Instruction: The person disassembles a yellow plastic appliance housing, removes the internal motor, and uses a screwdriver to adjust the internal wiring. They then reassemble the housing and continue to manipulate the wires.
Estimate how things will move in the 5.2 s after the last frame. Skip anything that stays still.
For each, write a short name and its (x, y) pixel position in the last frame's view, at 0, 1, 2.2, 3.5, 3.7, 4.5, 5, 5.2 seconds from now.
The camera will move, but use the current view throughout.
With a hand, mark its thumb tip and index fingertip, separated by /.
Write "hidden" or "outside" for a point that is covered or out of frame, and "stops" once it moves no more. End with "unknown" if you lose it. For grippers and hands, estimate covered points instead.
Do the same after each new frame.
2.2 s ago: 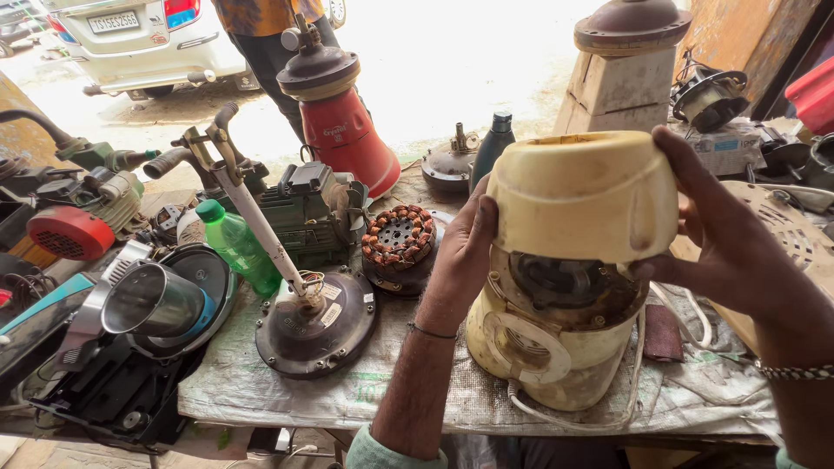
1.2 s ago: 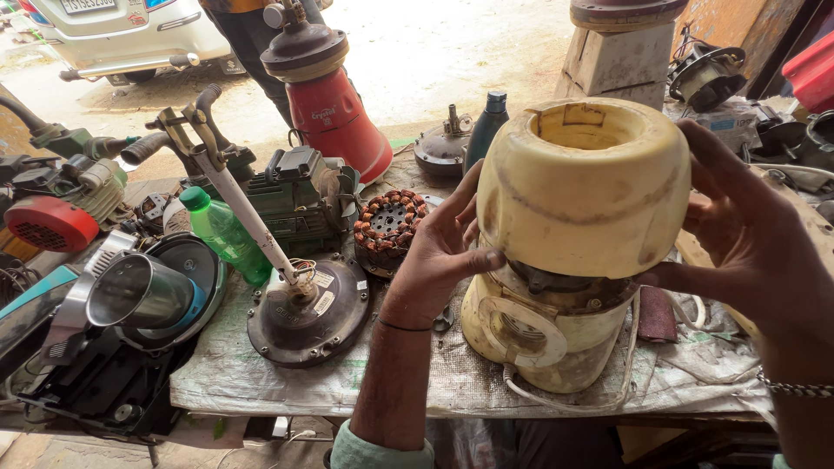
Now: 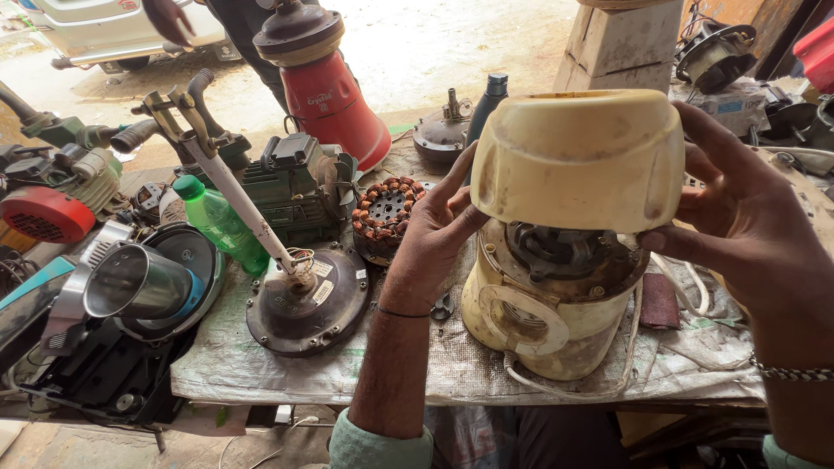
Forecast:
yellow plastic top cover: (579, 162) (577, 141) (583, 139) (575, 192) (570, 184) (587, 208) (589, 207) (594, 213)
left hand: (489, 207)/(479, 147) (499, 199)/(480, 132) (497, 219)/(486, 124) (570, 248)/(499, 159) (544, 230)/(487, 153) (568, 265)/(509, 190) (559, 256)/(511, 187) (561, 255)/(510, 184)
right hand: (626, 242)/(662, 106) (637, 221)/(675, 96) (670, 172)/(663, 98) (698, 155)/(617, 152) (681, 138)/(606, 146) (700, 156)/(637, 173) (704, 157)/(644, 161) (697, 160)/(631, 173)

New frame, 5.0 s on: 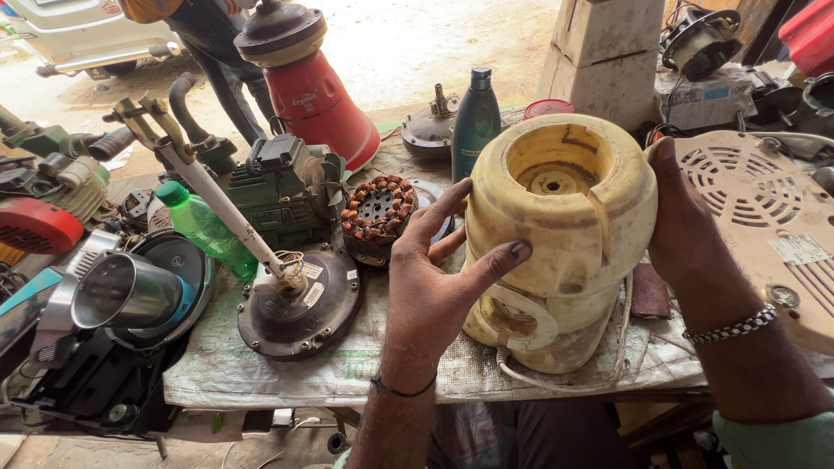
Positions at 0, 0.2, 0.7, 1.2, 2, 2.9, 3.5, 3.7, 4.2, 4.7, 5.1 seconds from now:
yellow plastic top cover: (562, 203) (567, 209) (523, 204) (562, 212) (534, 203) (559, 146) (672, 148) (637, 128) (737, 45) (654, 179) (631, 207)
yellow mixer base housing with motor: (545, 330) (545, 330) (545, 330) (545, 330) (545, 330) (513, 216) (599, 234) (521, 222) (608, 141) (514, 283) (498, 295)
left hand: (525, 257)/(478, 186) (526, 257)/(477, 183) (490, 243)/(453, 183) (546, 239)/(485, 192) (527, 256)/(461, 189) (593, 231)/(443, 178) (683, 294)/(560, 252) (649, 243)/(539, 201) (764, 159)/(644, 110) (655, 331)/(545, 267) (639, 339)/(531, 275)
right hand: (679, 147)/(621, 153) (671, 151)/(608, 166) (611, 151)/(572, 173) (669, 152)/(606, 162) (581, 185)/(580, 124) (554, 186)/(532, 62) (695, 182)/(652, 67) (635, 145)/(584, 41) (782, 37)/outside (690, 198)/(628, 97) (648, 215)/(595, 117)

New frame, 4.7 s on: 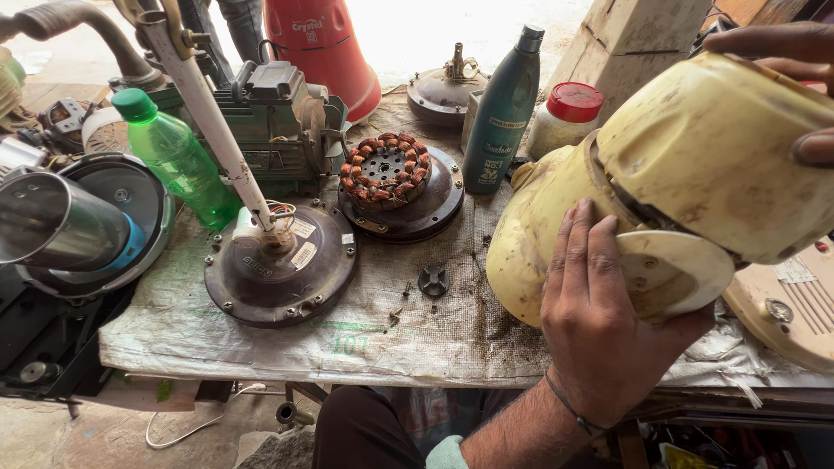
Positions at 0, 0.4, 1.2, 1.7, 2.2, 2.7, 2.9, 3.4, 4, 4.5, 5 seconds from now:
yellow plastic top cover: (717, 154) (687, 180) (621, 203) (647, 197) (637, 193) (638, 191) (628, 199) (634, 194) (635, 195) (644, 192) (639, 189)
yellow mixer base housing with motor: (580, 241) (562, 252) (542, 291) (569, 316) (565, 316) (569, 313) (559, 318) (560, 313) (560, 314) (569, 314) (574, 311)
left hand: (705, 310)/(601, 231) (682, 317)/(580, 239) (642, 316)/(511, 197) (601, 262)/(575, 141) (581, 268)/(556, 141) (583, 271)/(565, 141) (568, 270)/(552, 143) (551, 223)/(543, 147) (562, 230)/(538, 146) (601, 250)/(569, 125) (595, 249)/(559, 124)
right hand: (750, 178)/(712, 57) (703, 191)/(673, 74) (635, 248)/(619, 102) (673, 257)/(702, 77) (642, 284)/(700, 129) (644, 285)/(706, 131) (631, 290)/(689, 142) (640, 282)/(698, 137) (639, 279)/(699, 138) (644, 276)/(709, 132) (641, 277)/(692, 130)

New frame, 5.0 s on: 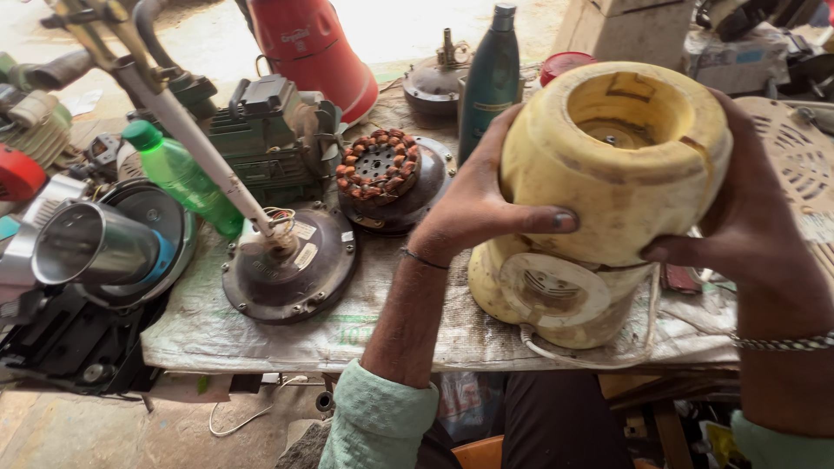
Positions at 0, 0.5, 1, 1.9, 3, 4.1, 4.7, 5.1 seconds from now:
yellow plastic top cover: (615, 163) (610, 160) (610, 151) (605, 168) (666, 175) (683, 163) (657, 170) (680, 171)
yellow mixer base housing with motor: (560, 293) (556, 294) (559, 288) (554, 292) (582, 247) (594, 251) (583, 250) (589, 263)
left hand: (565, 230)/(537, 103) (556, 222)/(542, 96) (558, 217)/(541, 100) (514, 304)/(506, 164) (638, 336)/(617, 320) (617, 291)/(533, 187) (617, 293)/(536, 169) (681, 275)/(588, 113)
right hand: (630, 253)/(674, 93) (631, 258)/(699, 89) (642, 253)/(708, 83) (558, 310)/(668, 177) (712, 284)/(713, 245) (708, 215)/(695, 202) (668, 223)/(674, 171) (739, 218)/(755, 186)

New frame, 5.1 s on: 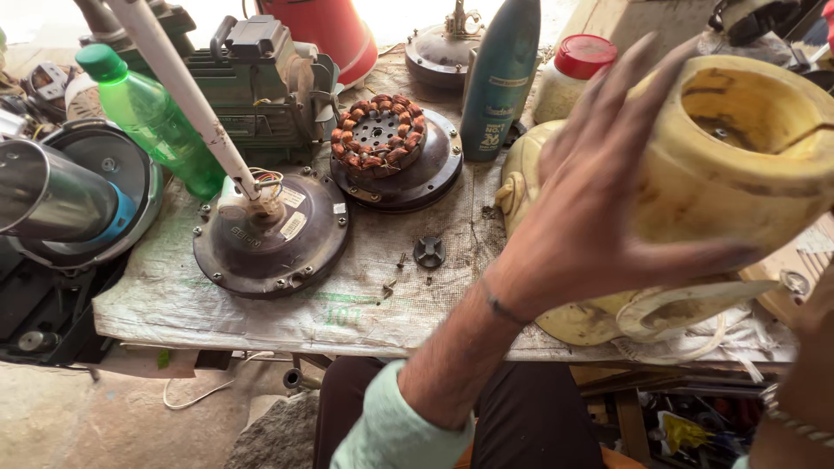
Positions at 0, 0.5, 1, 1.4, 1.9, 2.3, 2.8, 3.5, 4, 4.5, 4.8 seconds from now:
yellow plastic top cover: (730, 163) (715, 206) (596, 156) (545, 183) (549, 227) (576, 310) (580, 301) (559, 311) hidden hidden hidden
yellow mixer base housing with motor: (599, 254) (624, 282) (671, 271) (729, 225) (751, 99) (657, 169) (591, 156) (551, 112) stops
left hand: (734, 273)/(675, 79) outside/(797, 52) (736, 131)/(617, 25) (568, 137)/(503, 49) (533, 246)/(468, 138) (607, 344)/(520, 207) (602, 308)/(509, 243) (394, 299)/(394, 289) (412, 255)/(419, 245) (409, 244)/(417, 227) (246, 242)/(257, 226)
right hand: (764, 220)/(781, 188) (714, 319)/(716, 316) (728, 253)/(681, 255) (818, 212)/(760, 206) outside (724, 264)/(763, 223) (735, 271)/(744, 238) (553, 368)/(564, 355) (514, 315)/(513, 291) (639, 154)/(662, 73) (562, 148)/(587, 72)

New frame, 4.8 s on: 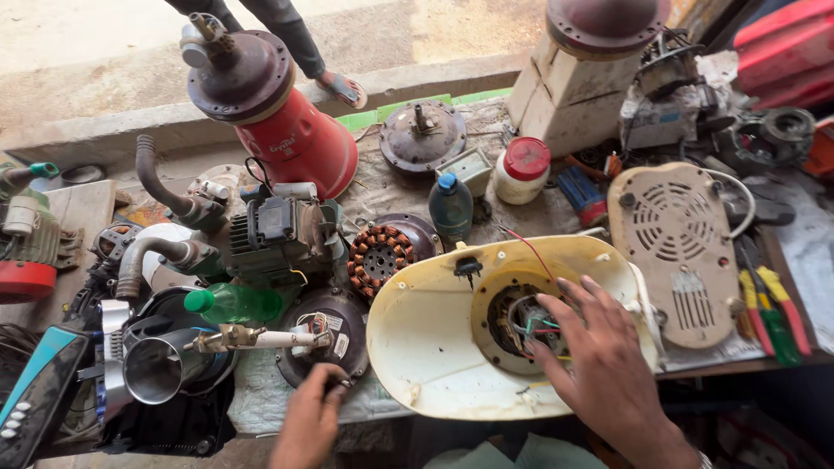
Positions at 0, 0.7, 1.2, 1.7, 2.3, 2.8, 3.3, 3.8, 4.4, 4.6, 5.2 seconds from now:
green-handled screwdriver: (774, 323) (774, 323) (779, 290) (795, 251) (775, 228) (793, 193) (768, 173) (808, 166) (768, 155) (755, 168) (658, 236)
small metal screw: hidden hidden hidden (536, 305) (550, 266) (609, 270) (621, 272) (628, 273) (631, 281) (634, 284) hidden
left hand: (349, 384)/(351, 370) (536, 339)/(532, 327) (556, 319)/(549, 308) (521, 297)/(513, 290) (537, 272)/(524, 268) (603, 280)/(588, 277) (611, 280)/(598, 278) (627, 286)/(614, 284) (632, 289)/(621, 284) (631, 287)/(621, 279) (588, 278)/(589, 273)
right hand: (541, 347)/(552, 293) (774, 274)/(782, 258) (771, 319)/(797, 312) (811, 263)/(807, 234) (773, 250)/outside (830, 194)/outside (816, 164)/outside outside (817, 164)/outside (801, 179)/outside (685, 259)/(703, 205)

